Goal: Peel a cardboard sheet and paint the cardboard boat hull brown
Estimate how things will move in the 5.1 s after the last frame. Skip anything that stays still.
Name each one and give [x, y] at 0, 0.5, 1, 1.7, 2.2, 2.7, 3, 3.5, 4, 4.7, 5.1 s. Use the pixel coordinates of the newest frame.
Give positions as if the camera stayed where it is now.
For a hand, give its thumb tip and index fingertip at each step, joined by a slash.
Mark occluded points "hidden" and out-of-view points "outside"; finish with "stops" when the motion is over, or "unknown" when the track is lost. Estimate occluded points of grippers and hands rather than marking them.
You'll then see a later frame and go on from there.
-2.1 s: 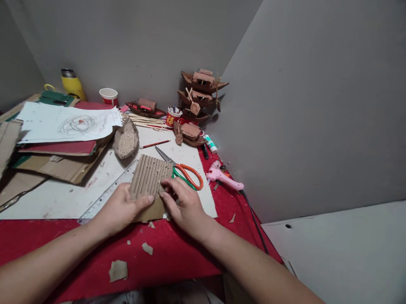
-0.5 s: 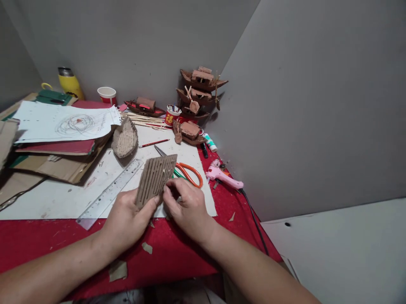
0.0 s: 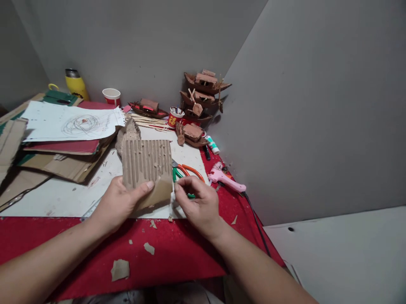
corrugated cardboard sheet: [148, 171] [151, 174] [163, 173] [167, 177] [168, 179] [165, 187] [164, 176] [167, 174] [165, 176] stops
left hand: [158, 183]/[157, 179] [154, 193]/[154, 185] [165, 199]/[162, 193] [166, 210]/[163, 213] [165, 207]/[162, 212] [163, 202]/[164, 203] [160, 194]/[161, 186] [165, 197]/[165, 188] [163, 200]/[165, 191] [167, 201]/[166, 197] [166, 200]/[165, 200]
right hand: [178, 187]/[177, 192] [160, 230]/[149, 235] [164, 205]/[160, 178] [162, 203]/[160, 189] [161, 208]/[160, 209] [172, 196]/[169, 200] [155, 242]/[158, 246] [167, 193]/[163, 177] [163, 195]/[159, 186] [165, 194]/[162, 189] [162, 195]/[156, 182]

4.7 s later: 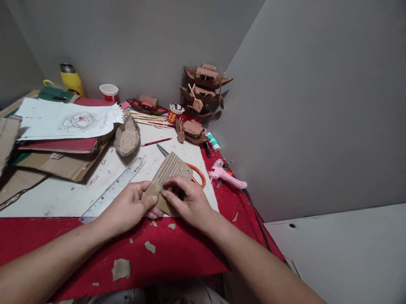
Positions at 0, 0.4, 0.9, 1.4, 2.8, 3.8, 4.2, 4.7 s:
corrugated cardboard sheet: [168, 176] [165, 177] [168, 179] [170, 169] [157, 173] [150, 161] [140, 163] [147, 181]
left hand: [167, 199]/[166, 195] [166, 199]/[165, 199] [169, 203]/[167, 204] [166, 194]/[165, 190] [156, 180]/[155, 203] [147, 171]/[156, 179] [150, 177]/[152, 176] [141, 167]/[154, 171]
right hand: [166, 193]/[162, 187] [163, 194]/[155, 181] [162, 197]/[156, 186] [165, 193]/[163, 189] [155, 201]/[150, 196] [175, 177]/[172, 185] [175, 186]/[172, 193] [168, 186]/[168, 204]

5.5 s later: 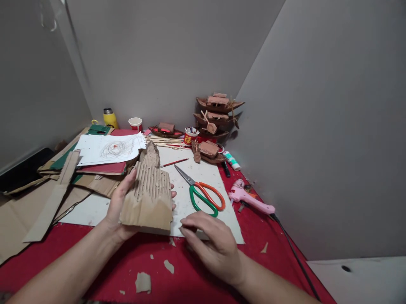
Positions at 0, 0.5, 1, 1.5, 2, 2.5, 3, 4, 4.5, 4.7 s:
corrugated cardboard sheet: [148, 199] [151, 200] [153, 203] [158, 207] [169, 212] [179, 186] [165, 204] [174, 200] [172, 209] [172, 210]
left hand: [139, 171]/[165, 176] [142, 174]/[165, 182] [143, 176]/[165, 184] [156, 184]/[173, 189] [160, 185]/[175, 191] [181, 203]/[186, 209] [160, 195]/[167, 194] [164, 226]/[172, 191] [165, 227]/[175, 194] [165, 227]/[177, 195]
right hand: [185, 229]/[181, 224] [177, 232]/[170, 229] [173, 238]/[170, 226] [174, 230]/[172, 217] [187, 201]/[185, 201] [185, 202]/[182, 203] [178, 215]/[174, 224] [167, 211]/[172, 224] [173, 215]/[175, 231] [174, 214]/[176, 232]

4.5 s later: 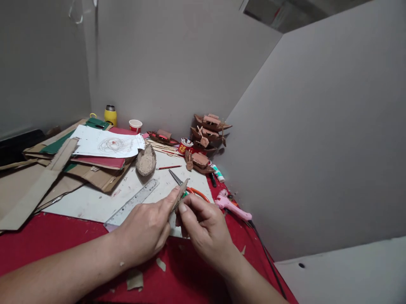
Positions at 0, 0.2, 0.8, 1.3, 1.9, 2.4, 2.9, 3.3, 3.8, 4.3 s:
corrugated cardboard sheet: [178, 201] [178, 202] [174, 213] [175, 213] [175, 215] [175, 225] [173, 229] [170, 228] [172, 226] [170, 223]
left hand: [166, 220]/[182, 187] [166, 220]/[182, 189] [173, 225]/[184, 219] [173, 225]/[184, 215] [175, 227]/[187, 213] [184, 221]/[191, 222] [179, 211]/[181, 225] [173, 215]/[177, 225] [173, 220]/[185, 222] [172, 217]/[187, 215]
right hand: [180, 205]/[180, 221] [182, 204]/[181, 222] [179, 203]/[183, 217] [180, 205]/[184, 217] [181, 207]/[186, 220] [185, 209]/[189, 223] [181, 205]/[183, 214] [176, 204]/[181, 214] [179, 208]/[182, 218] [177, 205]/[181, 214]

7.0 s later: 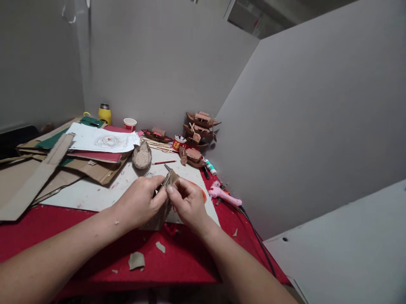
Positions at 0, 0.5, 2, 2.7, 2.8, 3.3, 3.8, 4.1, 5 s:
corrugated cardboard sheet: [165, 199] [168, 190] [153, 184] [156, 207] [156, 206] [157, 213] [162, 195] [157, 191] [157, 186]
left hand: [167, 188]/[163, 199] [167, 189]/[160, 201] [148, 160]/[152, 168] [160, 172]/[157, 187] [161, 172]/[157, 188] [166, 179]/[160, 195] [159, 171]/[157, 185] [154, 167]/[154, 180] [150, 160]/[156, 170]
right hand: [168, 187]/[176, 199] [173, 190]/[180, 203] outside [158, 199]/[153, 191] [158, 200]/[153, 191] [158, 202]/[157, 201] [146, 248]/[148, 249] [159, 229]/[150, 220] outside

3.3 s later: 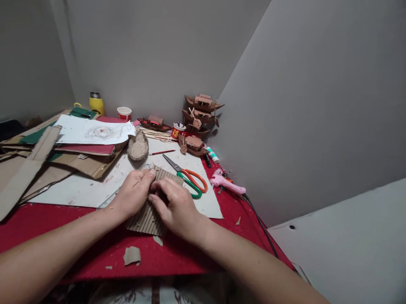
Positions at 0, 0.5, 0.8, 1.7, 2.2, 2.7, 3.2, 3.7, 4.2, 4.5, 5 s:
corrugated cardboard sheet: [150, 208] [155, 189] [150, 184] [150, 179] [159, 198] [157, 204] [162, 205] [162, 205] [163, 204] stops
left hand: [159, 171]/[153, 189] [150, 162]/[150, 177] [145, 158]/[146, 172] [140, 151]/[148, 161] [158, 166]/[159, 184] [163, 173]/[167, 194] [165, 176]/[163, 196] [166, 176]/[169, 194] [167, 176]/[168, 196] [170, 179]/[174, 196] [170, 190]/[177, 199]
right hand: [151, 195]/[149, 195] [137, 246]/[140, 247] [152, 224]/[142, 215] outside [173, 208]/[169, 208] [164, 199]/[163, 188] [165, 198]/[161, 199] [164, 199]/[164, 195] [168, 190]/[170, 194] [168, 188]/[172, 190] [171, 185]/[176, 185]

